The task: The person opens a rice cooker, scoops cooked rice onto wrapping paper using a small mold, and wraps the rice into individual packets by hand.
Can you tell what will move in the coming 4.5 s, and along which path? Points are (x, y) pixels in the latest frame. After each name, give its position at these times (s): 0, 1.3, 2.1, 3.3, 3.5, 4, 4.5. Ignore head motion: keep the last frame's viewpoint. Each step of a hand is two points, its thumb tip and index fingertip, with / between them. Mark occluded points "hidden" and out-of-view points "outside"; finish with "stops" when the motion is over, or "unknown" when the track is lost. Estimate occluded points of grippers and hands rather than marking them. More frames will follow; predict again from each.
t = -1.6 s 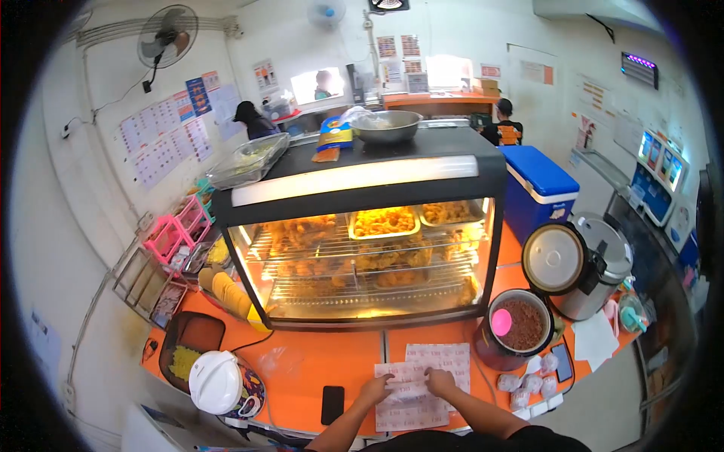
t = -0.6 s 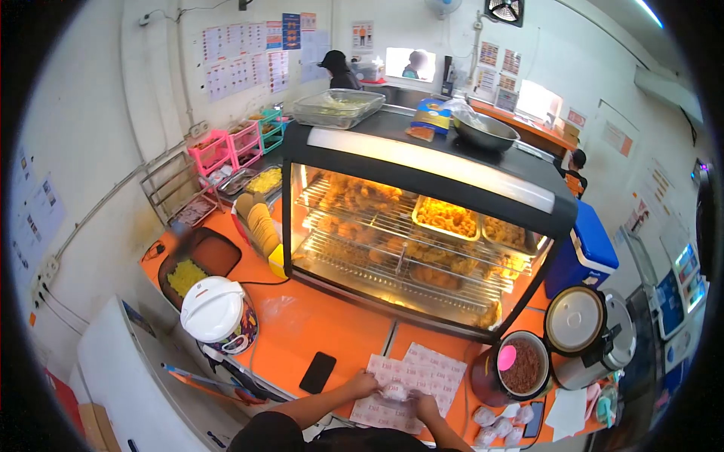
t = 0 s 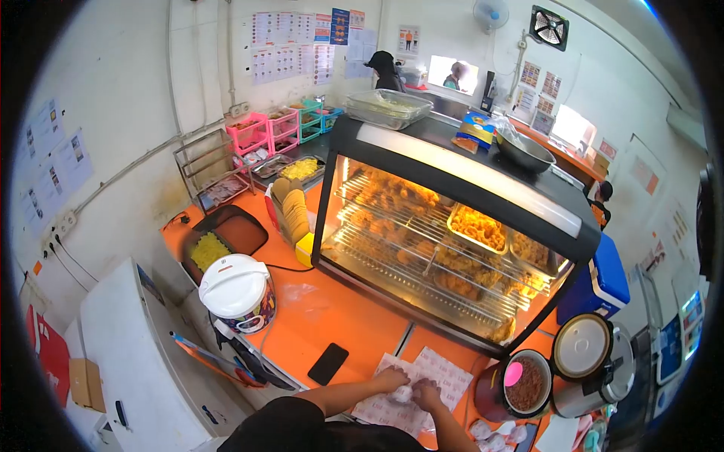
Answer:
pink rice mold cup: (514, 373) (514, 373) (514, 373) (534, 371) (521, 376) (515, 387) (525, 377)
printed paper rice wrapper: (403, 393) outside (513, 426) hidden hidden hidden hidden
left hand: (396, 384)/(404, 381) outside/(515, 438) (479, 441)/(477, 437) (480, 411)/(483, 394) (495, 417)/(494, 390) (503, 420)/(496, 391) (500, 419)/(494, 393)
right hand: (413, 398)/(416, 387) outside/(512, 434) (505, 433)/(517, 420) (535, 381)/(540, 366) (527, 387)/(530, 367) (518, 397)/(518, 382) (526, 386)/(529, 373)

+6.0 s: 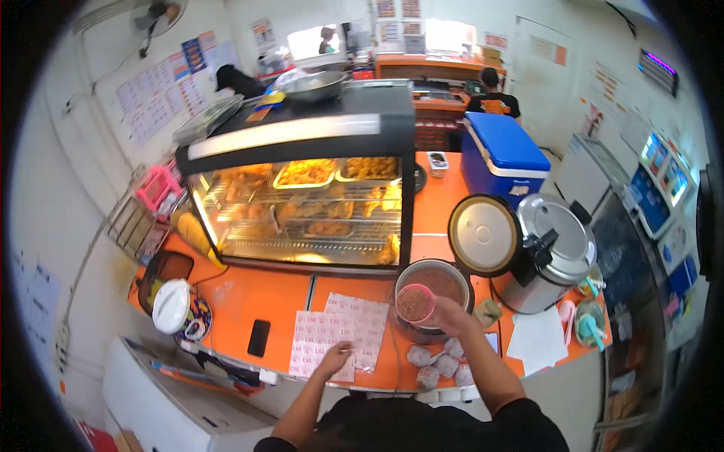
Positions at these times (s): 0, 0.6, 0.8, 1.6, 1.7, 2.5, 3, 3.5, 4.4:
pink rice mold cup: (415, 303) (345, 334) (330, 342) (333, 349) (339, 345) (338, 341) (323, 341) (421, 295) (424, 307)
left hand: (352, 352)/(351, 343) (313, 360)/(306, 329) (312, 358)/(303, 327) (322, 334)/(334, 323) (324, 332)/(337, 322) (311, 356)/(315, 322) (312, 359)/(315, 323) (304, 334)/(304, 321) (302, 345)/(301, 342)
right hand: (432, 295)/(414, 296) (324, 333)/(329, 321) (312, 346)/(313, 330) (311, 353)/(309, 336) (311, 351)/(310, 335) (317, 347)/(319, 331) (313, 347)/(313, 333) (402, 304)/(426, 283) (343, 354)/(346, 347)

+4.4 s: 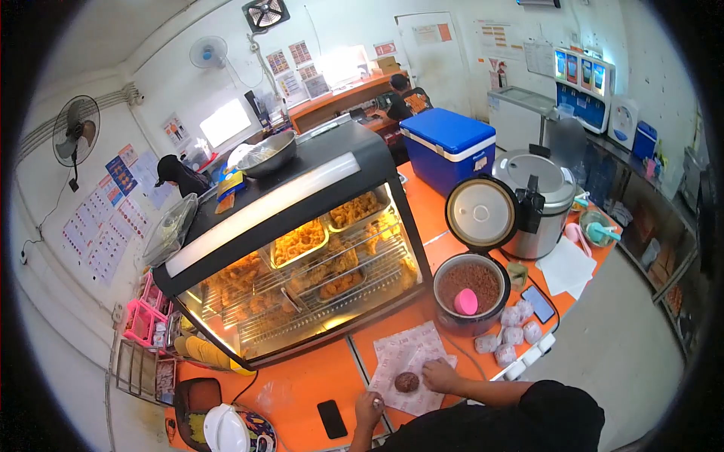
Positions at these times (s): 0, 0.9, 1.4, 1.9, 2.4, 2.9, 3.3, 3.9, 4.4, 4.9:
left hand: (382, 400)/(379, 398) (379, 399)/(378, 396) (397, 408)/(401, 404) (392, 404)/(388, 399) (397, 385)/(390, 380) (391, 387)/(382, 384) (396, 389)/(392, 385) (395, 390)/(391, 387) (398, 388)/(397, 376) (409, 384)/(412, 377)
right hand: (425, 383)/(423, 376) (419, 399)/(405, 383) (416, 403)/(404, 386) (416, 387)/(416, 383) (413, 370)/(408, 368) (416, 367)/(413, 360) (415, 374)/(414, 367) (421, 371)/(414, 367) (413, 377)/(403, 375) (412, 373)/(406, 370)

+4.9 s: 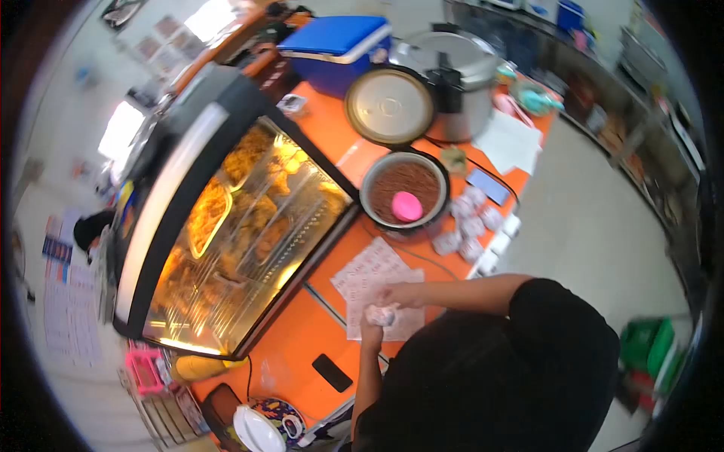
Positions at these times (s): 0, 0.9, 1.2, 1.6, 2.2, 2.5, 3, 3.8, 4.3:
pink rice mold cup: (406, 206) (406, 206) (406, 206) (406, 206) (411, 213) (409, 208) (390, 195) (395, 206) (397, 215)
printed paper rice wrapper: (381, 314) (451, 270) (491, 244) stops
left hand: (381, 315)/(381, 306) (449, 275)/(438, 243) (438, 272)/(423, 248) (417, 286)/(399, 270) (408, 282)/(398, 270) (396, 276)/(387, 266) (412, 244)/(389, 229) (409, 249)/(385, 234) (418, 248)/(395, 233)
right hand: (378, 303)/(372, 302) (453, 280)/(439, 261) (494, 228)/(501, 237) (494, 223)/(506, 221) (413, 201)/(401, 203) (418, 202)/(400, 195) (403, 202)/(399, 191) (408, 203)/(396, 193) (403, 215)/(405, 214)

